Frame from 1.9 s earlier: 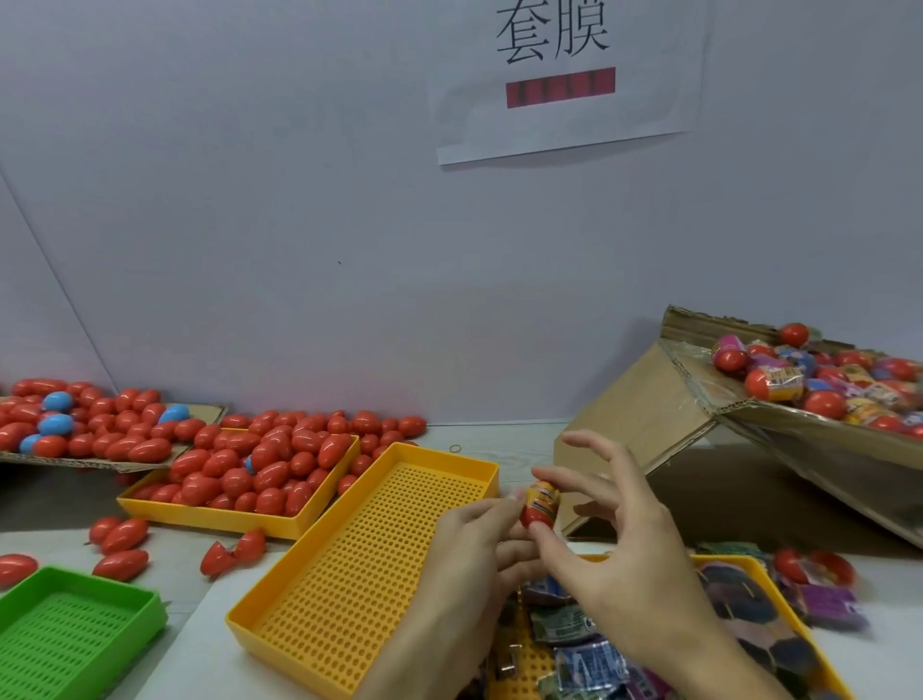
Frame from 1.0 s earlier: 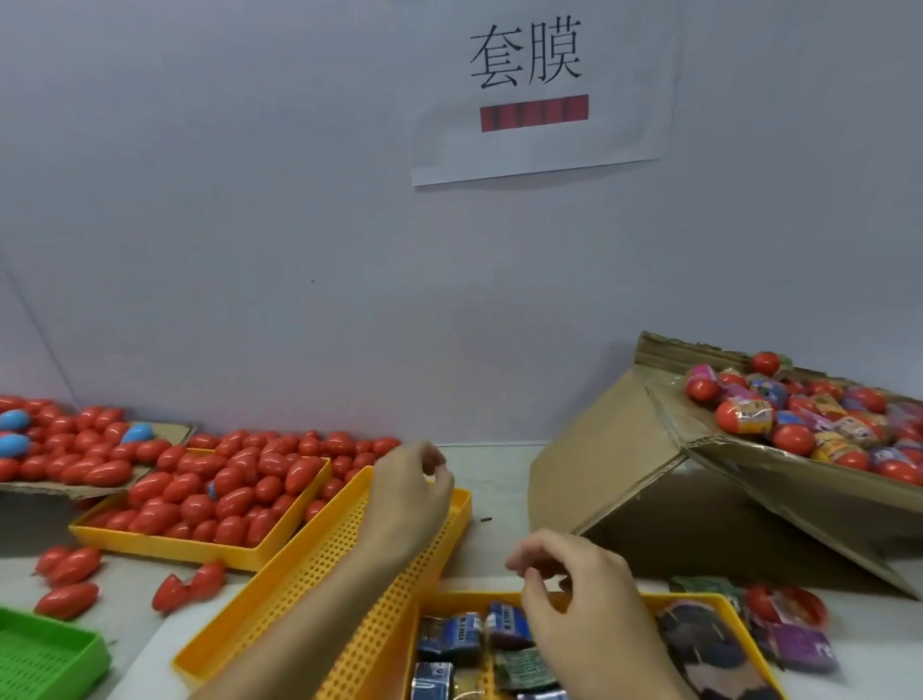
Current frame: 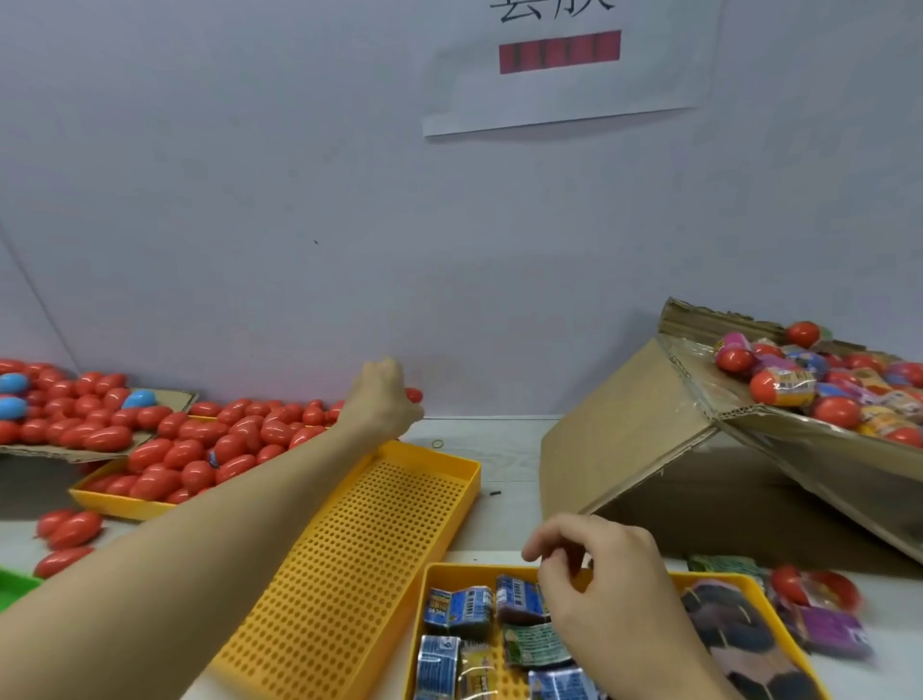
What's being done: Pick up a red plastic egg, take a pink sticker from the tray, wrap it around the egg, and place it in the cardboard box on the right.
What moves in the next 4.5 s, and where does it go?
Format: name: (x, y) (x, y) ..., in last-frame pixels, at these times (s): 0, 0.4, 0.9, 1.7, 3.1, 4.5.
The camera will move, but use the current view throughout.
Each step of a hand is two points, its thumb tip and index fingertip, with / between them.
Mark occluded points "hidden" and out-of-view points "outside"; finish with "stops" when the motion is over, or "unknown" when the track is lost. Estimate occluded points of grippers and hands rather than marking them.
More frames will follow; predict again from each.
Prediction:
red plastic egg: (411, 395) (484, 449) (422, 490) (464, 511) (519, 603) (480, 551)
pink sticker sleeve: hidden hidden hidden (538, 567) (573, 502) (554, 556)
left hand: (413, 407)/(396, 389) (506, 431)/(503, 446) (425, 459)/(435, 468) (466, 484)/(480, 491) (590, 623)/(549, 610) (550, 558)/(543, 559)
right hand: (540, 543)/(525, 571) (527, 595)/(519, 630) (491, 655)/(516, 628) (539, 544)/(547, 580) (582, 485)/(574, 491) (547, 548)/(514, 462)

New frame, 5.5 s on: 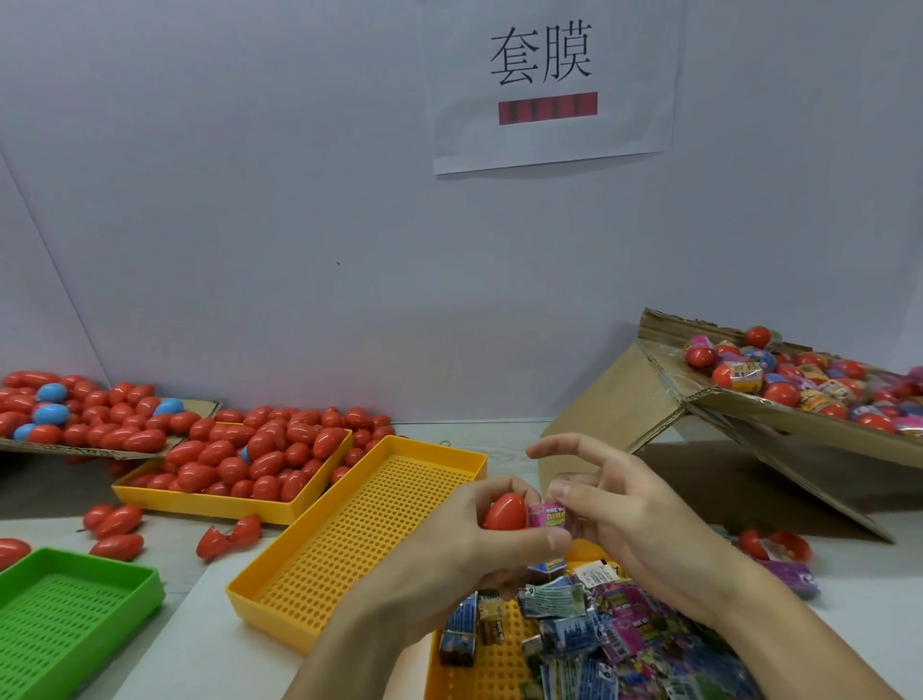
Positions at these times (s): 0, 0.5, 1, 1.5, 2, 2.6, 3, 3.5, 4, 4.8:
red plastic egg: (505, 514) (483, 491) (479, 489) (488, 498) (507, 479) (518, 486) (513, 483) (517, 486) (513, 488) (522, 497)
pink sticker sleeve: (547, 517) (538, 494) (529, 488) (546, 489) (552, 467) (540, 467) (538, 468) (537, 468) (533, 474) (547, 489)
left hand: (575, 548)/(550, 529) (529, 473)/(526, 480) (525, 465)/(523, 484) (540, 487)/(521, 492) (523, 476)/(525, 473) (519, 473)/(519, 474) (527, 479)/(523, 471) (533, 486)/(529, 473) (536, 480)/(530, 470) (555, 501)/(541, 478)
right hand: (540, 483)/(524, 452) (543, 469)/(534, 440) (544, 475)/(517, 488) (548, 469)/(533, 478) (559, 457)/(553, 455) (551, 462)/(538, 458) (551, 461)/(536, 460) (550, 473)/(542, 459) (542, 478)/(530, 466) (545, 457)/(536, 475)

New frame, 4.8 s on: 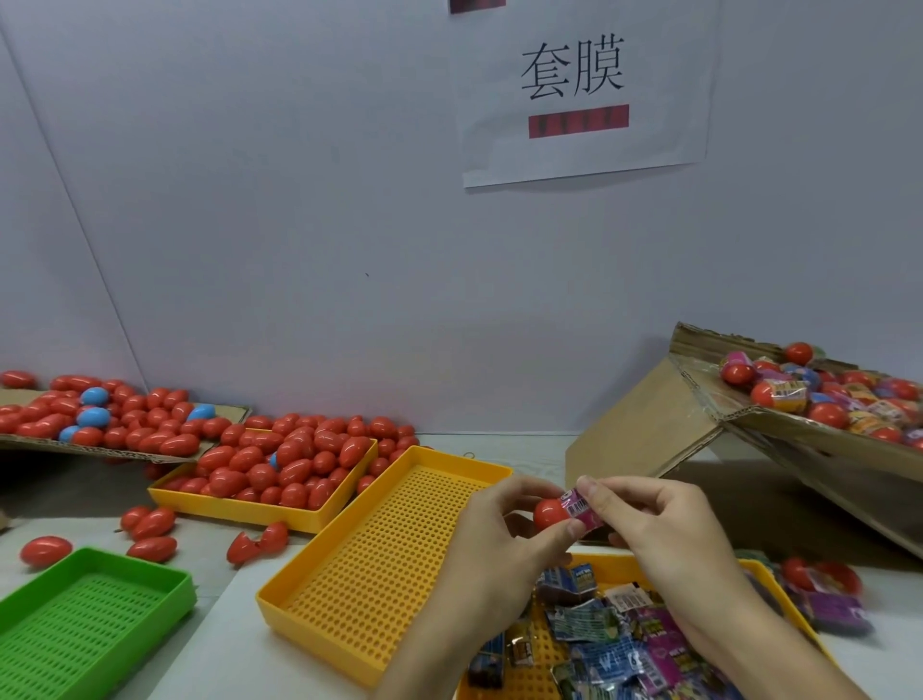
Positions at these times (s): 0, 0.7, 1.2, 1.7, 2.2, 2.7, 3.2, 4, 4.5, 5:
red plastic egg: (554, 515) (552, 520) (549, 520) (549, 520) (534, 497) (550, 499) (555, 499) (550, 510) (553, 516) (550, 517)
pink sticker sleeve: (580, 508) (578, 511) (575, 508) (571, 509) (553, 482) (558, 488) (558, 489) (566, 498) (572, 506) (564, 507)
left hand: (588, 520)/(573, 496) (588, 525)/(569, 495) (586, 525)/(565, 493) (586, 520)/(572, 486) (566, 491)/(555, 479) (554, 479)/(557, 481) (551, 479)/(557, 488) (582, 516)/(571, 488) (587, 530)/(554, 497) (586, 521)/(560, 491)
right hand: (577, 475)/(569, 494) (580, 480)/(560, 488) (579, 482)/(557, 488) (574, 486)/(556, 499) (551, 520)/(553, 479) (535, 526)/(551, 476) (539, 521)/(555, 485) (576, 492)/(561, 488) (578, 494)/(562, 492) (571, 497)/(553, 491)

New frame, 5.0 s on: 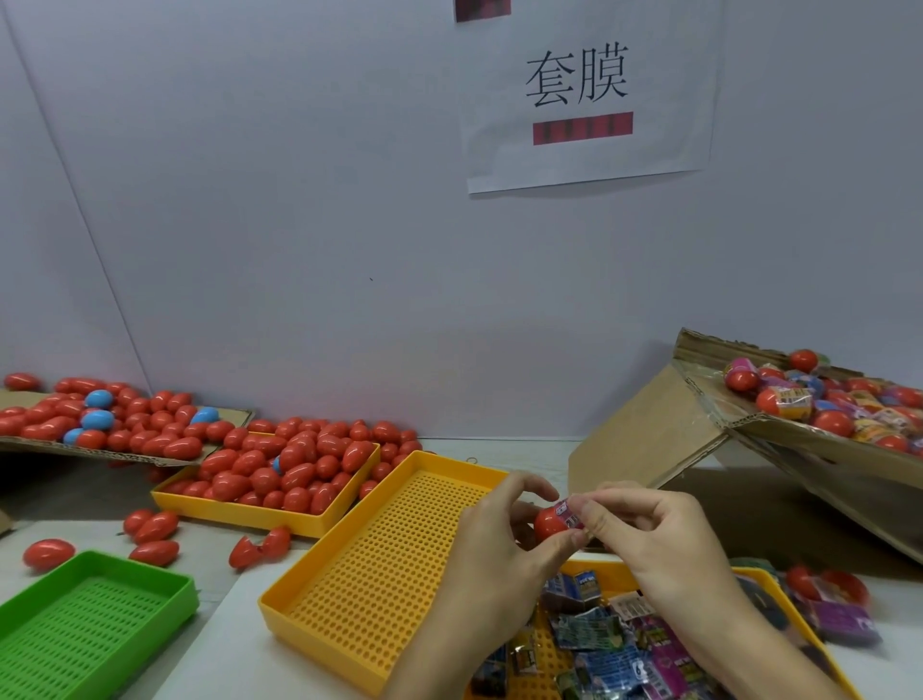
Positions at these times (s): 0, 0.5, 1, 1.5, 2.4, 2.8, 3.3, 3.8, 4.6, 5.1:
red plastic egg: (554, 524) (545, 503) (556, 503) (551, 511) (552, 508) (562, 507) (558, 497) (564, 501) (559, 501) (465, 507)
pink sticker sleeve: (568, 514) (557, 489) (566, 491) (557, 500) (553, 502) (562, 509) (558, 500) (564, 506) (559, 495) (473, 506)
left hand: (590, 529)/(564, 497) (567, 495)/(561, 487) (588, 502)/(566, 494) (578, 506)/(576, 520) (573, 495)/(580, 514) (559, 479)/(601, 501) (536, 471)/(588, 513) (552, 469)/(593, 501) (537, 477)/(594, 512) (474, 494)/(475, 500)
right hand: (575, 504)/(557, 498) (555, 528)/(553, 478) (543, 535)/(560, 472) (537, 542)/(539, 475) (539, 535)/(541, 466) (541, 531)/(542, 464) (537, 531)/(542, 458) (544, 523)/(547, 469) (555, 518)/(547, 469) (548, 525)/(561, 458)

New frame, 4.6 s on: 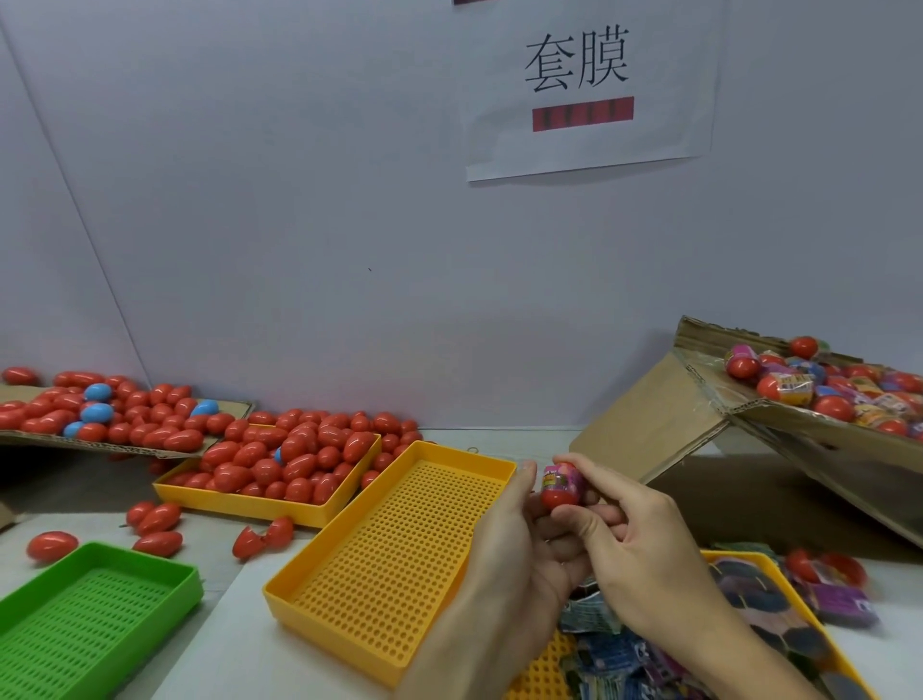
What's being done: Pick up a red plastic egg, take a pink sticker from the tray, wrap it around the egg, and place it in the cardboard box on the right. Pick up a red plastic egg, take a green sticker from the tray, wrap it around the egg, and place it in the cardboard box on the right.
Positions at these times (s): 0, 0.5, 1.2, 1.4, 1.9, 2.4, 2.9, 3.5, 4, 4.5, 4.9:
red plastic egg: (561, 488) (468, 495) hidden hidden hidden hidden hidden hidden hidden hidden hidden
pink sticker sleeve: (561, 482) (475, 494) hidden hidden hidden hidden hidden hidden hidden hidden hidden
red plastic egg: hidden hidden hidden hidden hidden (483, 385) (534, 479) (558, 493) (545, 475) (505, 474) (511, 485)
left hand: (539, 465)/(596, 498) (476, 482)/(478, 488) (514, 430)/(515, 422) (395, 431)/(403, 427) (425, 431)/(412, 426) (487, 383)/(481, 387) (524, 469)/(529, 459) (543, 479)/(568, 478) (561, 469)/(534, 463) (493, 463)/(524, 466) (501, 465)/(503, 473)
right hand: (558, 504)/(549, 456) (550, 512)/(562, 445) (550, 521)/(536, 475) (549, 523)/(528, 490) (549, 524)/(526, 499) (567, 507)/(549, 495) (569, 499)/(554, 483) (552, 506)/(544, 453) (556, 498)/(551, 439) (572, 494)/(560, 534) (530, 637)/(558, 603)

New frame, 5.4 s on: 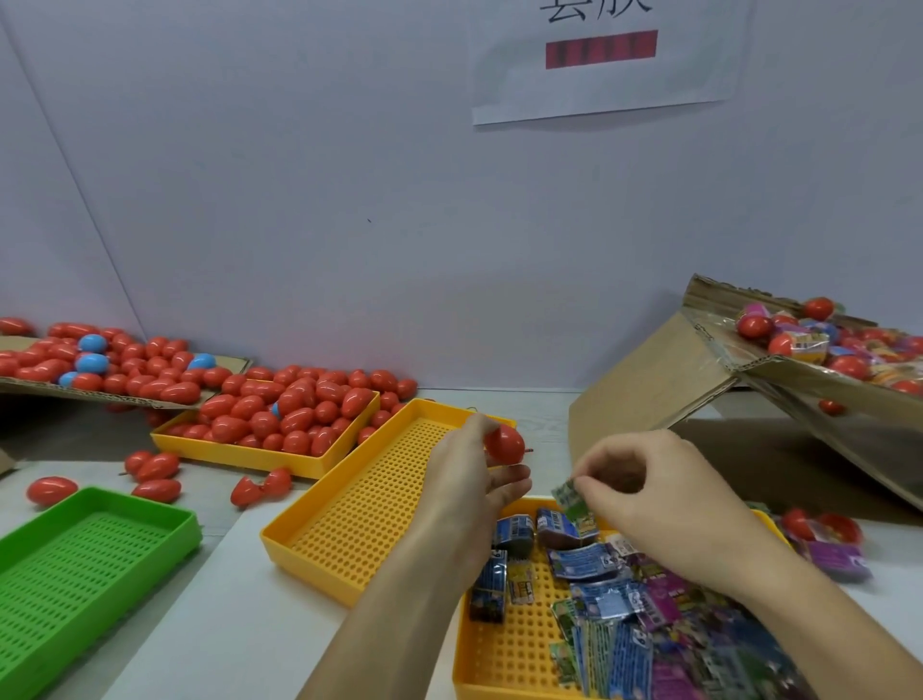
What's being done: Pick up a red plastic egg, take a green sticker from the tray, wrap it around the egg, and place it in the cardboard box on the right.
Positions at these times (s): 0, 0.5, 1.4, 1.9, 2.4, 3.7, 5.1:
red plastic egg: (503, 446) (522, 466) (511, 456) (504, 458) hidden (508, 465) (555, 454)
green sticker sleeve: (573, 499) (579, 460) (568, 440) (569, 444) (575, 442) (563, 455) (588, 440)
left hand: (500, 424)/(506, 432) (582, 453)/(580, 473) (576, 438)/(569, 469) (556, 436)/(552, 462) (565, 446)/(564, 480) (552, 456)/(554, 462) (573, 459)/(559, 431)
right hand: (571, 476)/(568, 492) (581, 448)/(573, 430) (583, 438)/(563, 437) (582, 439)/(561, 444) (587, 435)/(565, 436) (574, 449)/(555, 437) (600, 430)/(592, 426)

